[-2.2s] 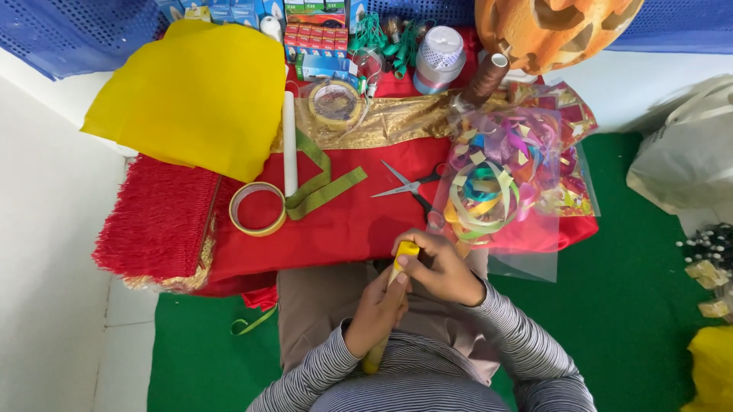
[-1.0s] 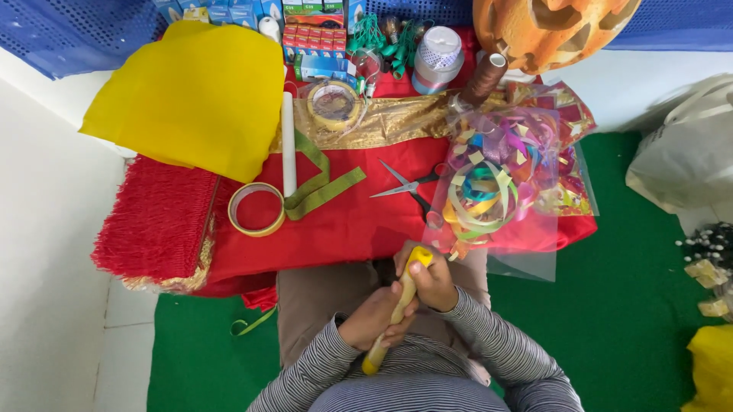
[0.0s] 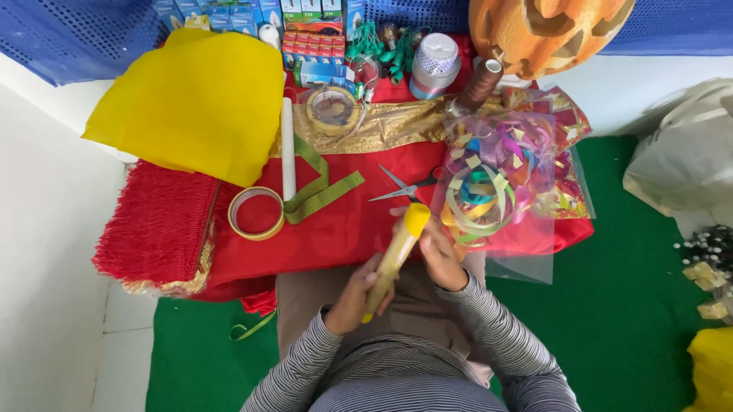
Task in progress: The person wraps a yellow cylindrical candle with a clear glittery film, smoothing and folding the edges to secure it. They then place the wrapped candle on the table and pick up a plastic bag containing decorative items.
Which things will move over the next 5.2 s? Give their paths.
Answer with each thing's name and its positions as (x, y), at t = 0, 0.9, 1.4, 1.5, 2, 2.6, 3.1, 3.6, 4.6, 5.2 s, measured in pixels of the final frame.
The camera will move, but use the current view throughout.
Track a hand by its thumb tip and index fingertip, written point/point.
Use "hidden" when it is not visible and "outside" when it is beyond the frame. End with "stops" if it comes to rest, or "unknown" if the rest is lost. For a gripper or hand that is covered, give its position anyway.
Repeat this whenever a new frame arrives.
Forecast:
yellow candle wrapped in film: (394, 261) (369, 216) (363, 199) (367, 199) (369, 208) (370, 206) (370, 204) (363, 195) (344, 204) (313, 214)
left hand: (374, 271)/(397, 269) (378, 234)/(358, 210) (381, 225)/(354, 214) (382, 227)/(356, 216) (376, 232)/(360, 218) (377, 232)/(360, 217) (375, 231)/(360, 214) (365, 228)/(351, 207) (358, 230)/(351, 212) (345, 231)/(347, 220)
right hand: (428, 233)/(401, 210) (385, 247)/(384, 222) (374, 245)/(378, 224) (370, 245)/(375, 223) (371, 246)/(371, 224) (370, 245)/(370, 224) (372, 246)/(372, 225) (373, 251)/(370, 230) (587, 235)/(591, 226) (499, 233)/(530, 190)

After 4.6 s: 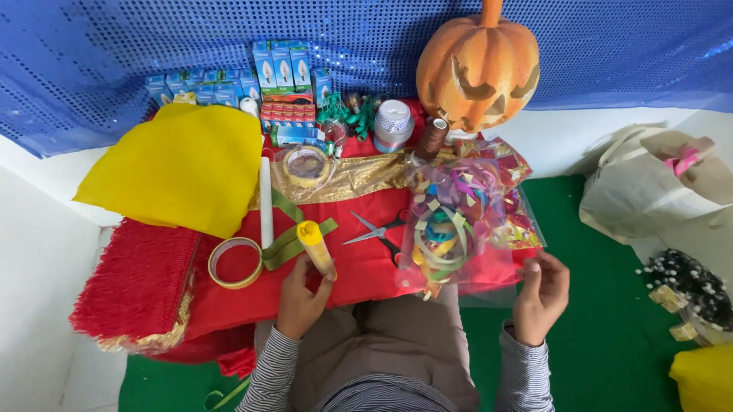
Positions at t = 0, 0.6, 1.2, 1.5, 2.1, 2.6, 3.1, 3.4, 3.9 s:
yellow candle wrapped in film: (318, 251) (289, 263) (289, 263) (288, 262) (290, 264) (294, 267) (294, 265) (294, 265) (291, 252)
clear bag of colorful ribbons: (455, 227) (449, 224) (412, 220) stops
plastic pack of red and gold bows: (490, 167) (490, 167) (490, 167) (490, 167) (484, 170) (494, 159) (522, 145) (558, 134) (543, 160)
right hand: (536, 263)/(538, 255) (462, 268)/(484, 227) (462, 261)/(462, 232) (545, 231)/(551, 217) (499, 181)/(522, 203) (513, 163)/(523, 169) (555, 148)/(566, 166) (594, 154)/(596, 169) (619, 178)/(624, 208)

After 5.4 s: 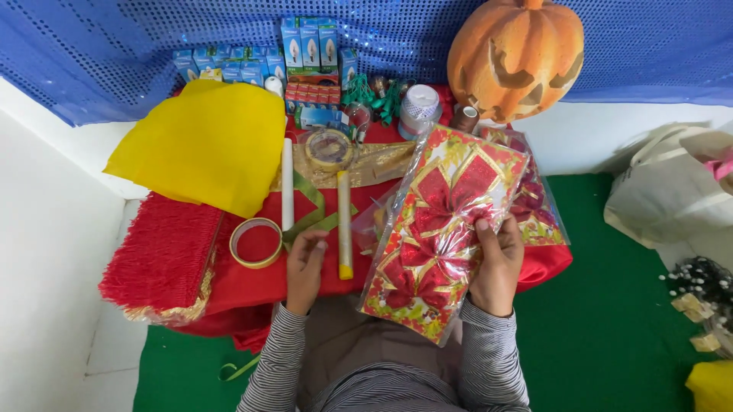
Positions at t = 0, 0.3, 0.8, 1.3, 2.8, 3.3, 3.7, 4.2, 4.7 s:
plastic pack of red and gold bows: (444, 232) (437, 234) (438, 222) (450, 266) (305, 242) (310, 246) (297, 264) (279, 287) (284, 292)
left hand: (319, 242)/(325, 230) (330, 247)/(337, 240) (324, 244)/(337, 241) (319, 239)/(335, 230) (271, 260)/(242, 250) (275, 275)/(251, 248) (375, 296)/(381, 283) (369, 311)/(361, 290) (376, 303)/(369, 286)
right hand: (486, 217)/(489, 207) (475, 212)/(481, 205) (490, 217)/(497, 207) (478, 300)/(496, 275) (427, 313)/(431, 302) (396, 310)/(411, 294) (411, 293)/(421, 280) (403, 295)/(405, 292) (414, 293)/(416, 290)

